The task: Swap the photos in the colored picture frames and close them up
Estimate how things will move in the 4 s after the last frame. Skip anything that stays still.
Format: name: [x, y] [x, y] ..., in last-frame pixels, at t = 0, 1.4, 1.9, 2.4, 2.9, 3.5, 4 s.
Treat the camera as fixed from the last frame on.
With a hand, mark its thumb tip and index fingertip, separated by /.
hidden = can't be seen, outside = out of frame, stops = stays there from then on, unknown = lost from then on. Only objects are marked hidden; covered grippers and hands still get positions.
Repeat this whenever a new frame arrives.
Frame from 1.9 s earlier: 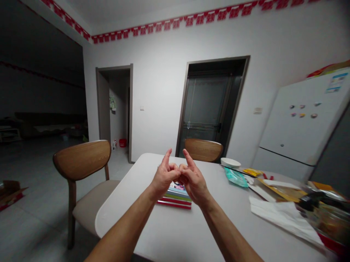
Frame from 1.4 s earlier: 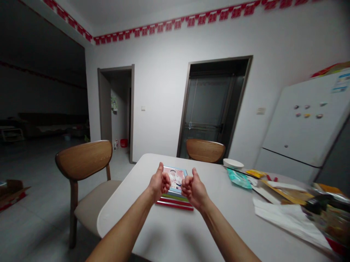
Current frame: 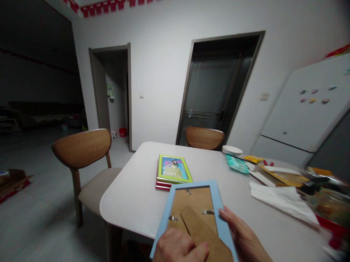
light blue picture frame: [194, 222] [177, 217] [180, 216] stops
brown backing board with stand: [195, 221] [175, 216] [177, 214] [177, 214] [177, 214] [178, 213] [172, 207]
left hand: [199, 252]/[206, 246] [158, 218]/[158, 197] [159, 215]/[159, 198] [159, 218]/[159, 198] [159, 218]/[159, 198] [160, 218]/[160, 198] [160, 195]/[159, 201]
right hand: [217, 208]/[203, 197] [177, 209]/[174, 204] [164, 208]/[162, 211] [175, 192]/[173, 193] [181, 224]/[173, 213] [182, 227]/[177, 214] [180, 215]/[175, 202]

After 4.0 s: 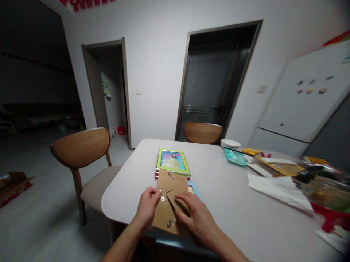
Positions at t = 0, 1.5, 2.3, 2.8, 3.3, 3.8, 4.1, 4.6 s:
light blue picture frame: [185, 210] [195, 214] stops
brown backing board with stand: [172, 202] [136, 202] stops
pink portrait photo with cream back: hidden [160, 204] [160, 193] [186, 200] [197, 212] [192, 212] stops
left hand: [160, 191]/[160, 197] [146, 213]/[143, 198] [156, 211]/[164, 199] [178, 206]/[179, 197] [189, 253]/[184, 218] [191, 261]/[186, 225] [191, 261]/[186, 223] [192, 260]/[193, 238]
right hand: [181, 209]/[176, 197] [211, 206]/[211, 197] [193, 205]/[188, 200] [198, 193]/[195, 186] [205, 197]/[199, 188] [197, 198]/[196, 194] [196, 200]/[193, 195] [189, 207]/[185, 197]

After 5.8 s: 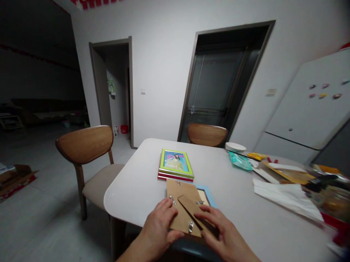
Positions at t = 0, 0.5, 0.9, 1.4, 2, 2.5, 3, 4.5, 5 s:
light blue picture frame: [197, 215] [197, 217] [190, 210] [189, 211] [189, 211] [189, 211] [189, 211] [198, 213] [216, 207]
brown backing board with stand: [186, 207] [196, 214] [190, 208] [189, 210] [189, 210] [189, 210] [189, 210] [200, 212] hidden
pink portrait photo with cream back: [203, 196] hidden hidden hidden hidden hidden hidden hidden [217, 204]
left hand: [180, 237]/[178, 212] [190, 247]/[189, 228] [193, 261]/[187, 235] [188, 259]/[183, 238] [188, 257]/[184, 237] [188, 256]/[182, 236] [188, 257]/[181, 237] outside/[211, 238] [212, 216]/[195, 189]
right hand: [204, 230]/[193, 216] [215, 241]/[201, 226] [202, 238]/[192, 226] [201, 238]/[192, 224] [204, 207]/[202, 212] [178, 207]/[175, 209] [174, 206]/[172, 212] [221, 194]/[216, 194] [239, 206]/[240, 198]

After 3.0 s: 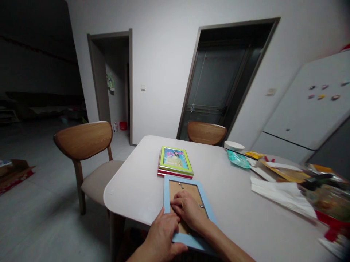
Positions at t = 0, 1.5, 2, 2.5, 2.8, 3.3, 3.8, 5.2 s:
light blue picture frame: [188, 207] [198, 209] [216, 204] [234, 199] [230, 192] stops
brown backing board with stand: [188, 205] [199, 209] hidden hidden hidden hidden hidden hidden
pink portrait photo with cream back: hidden hidden [217, 201] [234, 198] [229, 191] stops
lime green picture frame: [176, 159] [176, 159] [176, 159] [176, 159] [176, 159] [180, 157] [199, 163] [184, 212]
left hand: [187, 252]/[181, 233] [209, 258]/[210, 234] [214, 213]/[197, 186] [224, 225]/[219, 200] [219, 209]/[218, 193] [185, 168]/[181, 165] [212, 176]/[199, 156] [164, 212]/[160, 191]
right hand: [174, 203]/[172, 208] [221, 191]/[215, 191] [239, 203]/[239, 195] [248, 185]/[245, 183] [242, 177]/[243, 174] [196, 166]/[197, 169] [214, 162]/[214, 156] [198, 204]/[193, 202]

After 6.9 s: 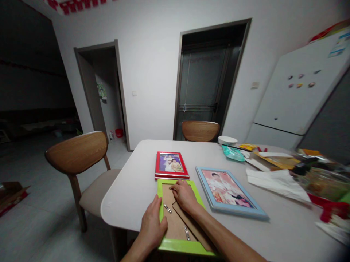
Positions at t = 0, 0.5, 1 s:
right hand: [174, 188]/[172, 189] [193, 231]/[182, 226] [184, 229]/[182, 230]

